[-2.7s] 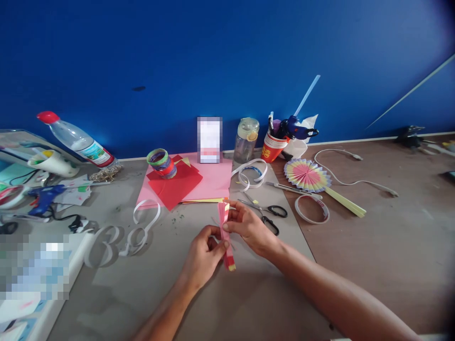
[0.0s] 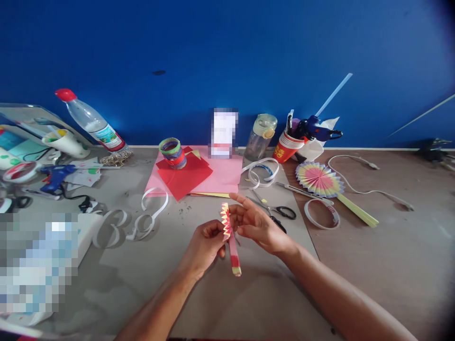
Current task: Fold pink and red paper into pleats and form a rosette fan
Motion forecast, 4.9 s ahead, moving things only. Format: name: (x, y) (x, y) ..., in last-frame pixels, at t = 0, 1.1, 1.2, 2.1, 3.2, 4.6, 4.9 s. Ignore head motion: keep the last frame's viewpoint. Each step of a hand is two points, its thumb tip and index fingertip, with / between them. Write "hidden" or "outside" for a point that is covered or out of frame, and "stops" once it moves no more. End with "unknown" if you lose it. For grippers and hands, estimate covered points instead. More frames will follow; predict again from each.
pink pleated paper fan: (231, 239) (219, 225) (214, 221) (222, 223) (228, 220) (224, 227) (226, 225)
left hand: (234, 232)/(228, 241) (222, 218)/(218, 228) (217, 214)/(213, 222) (228, 223)/(222, 229) (219, 219)/(226, 213) (222, 222)/(221, 217) (222, 221)/(223, 219)
right hand: (237, 232)/(229, 196) (232, 225)/(224, 209) (230, 227)/(221, 215) (231, 233)/(221, 230) (235, 228)/(230, 233) (226, 229)/(224, 234) (225, 226)/(225, 233)

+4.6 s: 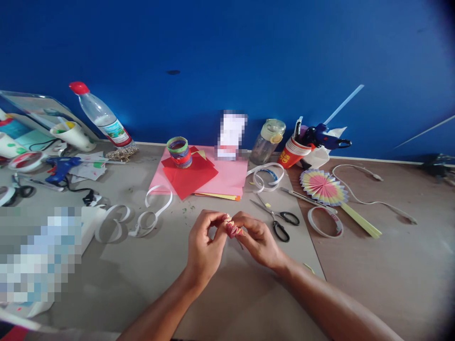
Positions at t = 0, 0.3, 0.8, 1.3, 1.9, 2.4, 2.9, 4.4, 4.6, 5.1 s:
left hand: (228, 223)/(228, 218) (229, 222)/(229, 220) (228, 222)/(230, 222) (227, 219)/(225, 220) (225, 216)/(223, 218) (222, 214)/(219, 215) (221, 215)/(218, 218) (227, 219)/(223, 225) stops
right hand: (234, 231)/(230, 235) (232, 228)/(231, 235) (229, 231)/(231, 236) (229, 230)/(228, 230) (233, 228)/(233, 223) (234, 231)/(233, 234) (238, 229)/(236, 215) (233, 228)/(234, 233) (236, 227)/(235, 229) (235, 226)/(237, 226)

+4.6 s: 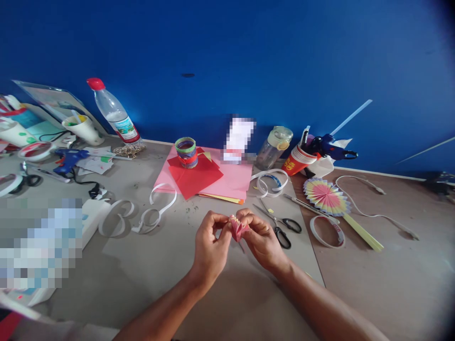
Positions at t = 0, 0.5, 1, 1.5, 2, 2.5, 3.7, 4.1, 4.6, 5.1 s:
pink pleated paper fan: (237, 228) (238, 227) (241, 226) (241, 226) (241, 228) (242, 231) (242, 218) (244, 209) (235, 212) (238, 211)
left hand: (233, 221)/(229, 226) (231, 222)/(232, 226) (233, 223)/(232, 223) (233, 224)/(233, 225) (233, 225)/(232, 229) (236, 225)/(234, 229) (233, 221)/(228, 223) (237, 226)/(233, 216) (236, 221)/(236, 221) (235, 217)/(233, 217)
right hand: (241, 230)/(240, 231) (240, 228)/(242, 229) (240, 226)/(241, 227) (240, 228)/(238, 228) (240, 230)/(238, 230) (244, 231)/(241, 234) (235, 228)/(235, 226) (244, 217)/(244, 221) (240, 222)/(238, 224) (248, 218)/(245, 219)

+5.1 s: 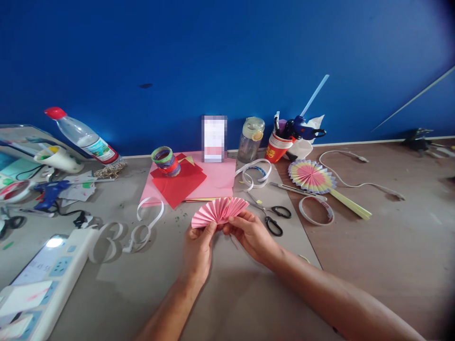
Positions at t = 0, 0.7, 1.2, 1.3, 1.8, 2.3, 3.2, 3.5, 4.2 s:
pink pleated paper fan: (220, 212) (214, 205) (218, 207) (218, 207) (219, 210) (222, 214) (226, 211) (222, 215) (224, 217)
left hand: (217, 219)/(217, 218) (209, 217)/(206, 216) (213, 219)/(211, 215) (212, 218)/(210, 216) (219, 223)/(221, 221) (223, 226)/(223, 223) unknown
right hand: (229, 218)/(228, 219) (238, 207)/(239, 206) (237, 210)/(238, 211) (237, 212)/(239, 214) (231, 219)/(231, 219) (226, 221)/(229, 225) (229, 215)/(233, 225) (228, 220)/(229, 228) (225, 226)/(226, 234)

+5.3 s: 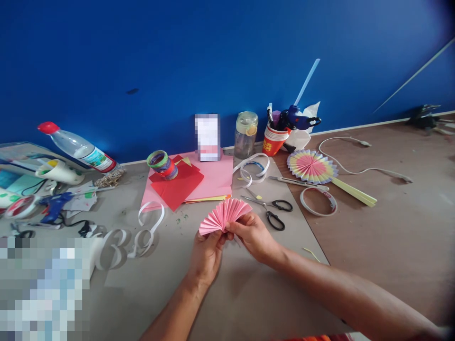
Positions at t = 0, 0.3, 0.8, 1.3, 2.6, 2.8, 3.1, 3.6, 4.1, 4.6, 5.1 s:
pink pleated paper fan: (224, 215) (221, 214) (220, 213) (220, 211) (198, 206) (198, 205) (196, 204) (207, 209) (210, 208) stops
thin pink string: hidden hidden hidden hidden hidden hidden (233, 231) (244, 248) (240, 246) hidden hidden
left hand: (223, 226)/(224, 229) (220, 224)/(221, 231) (218, 222)/(219, 224) (218, 221)/(219, 223) (195, 218)/(195, 224) (193, 217)/(195, 222) (191, 217)/(192, 220) (202, 219)/(205, 224) (206, 219)/(208, 224) stops
right hand: (223, 225)/(227, 233) (225, 230)/(224, 240) (223, 231)/(220, 236) (221, 226)/(220, 233) (231, 224)/(232, 224) (232, 223)/(231, 227) (236, 225)/(233, 229) (231, 227)/(225, 218) (229, 225)/(224, 219) (233, 224)/(225, 222) (237, 220)/(231, 223)

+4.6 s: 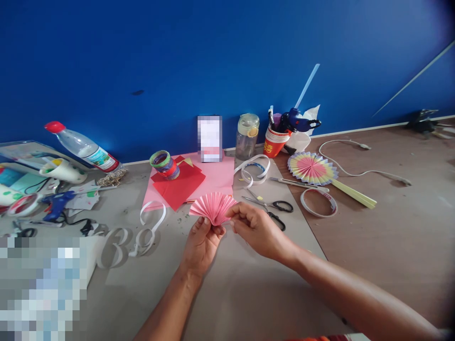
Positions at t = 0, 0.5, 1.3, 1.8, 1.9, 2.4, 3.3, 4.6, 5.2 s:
pink pleated paper fan: (213, 207) (213, 207) (215, 208) (215, 209) (215, 209) (215, 208) (216, 211) (224, 209) (225, 217)
left hand: (211, 218)/(210, 222) (210, 218)/(210, 222) (211, 218)/(212, 222) (213, 218)/(214, 222) (213, 218)/(214, 222) (213, 218)/(212, 222) (217, 218)/(219, 225) (221, 221)/(215, 214) (218, 220)/(216, 216)

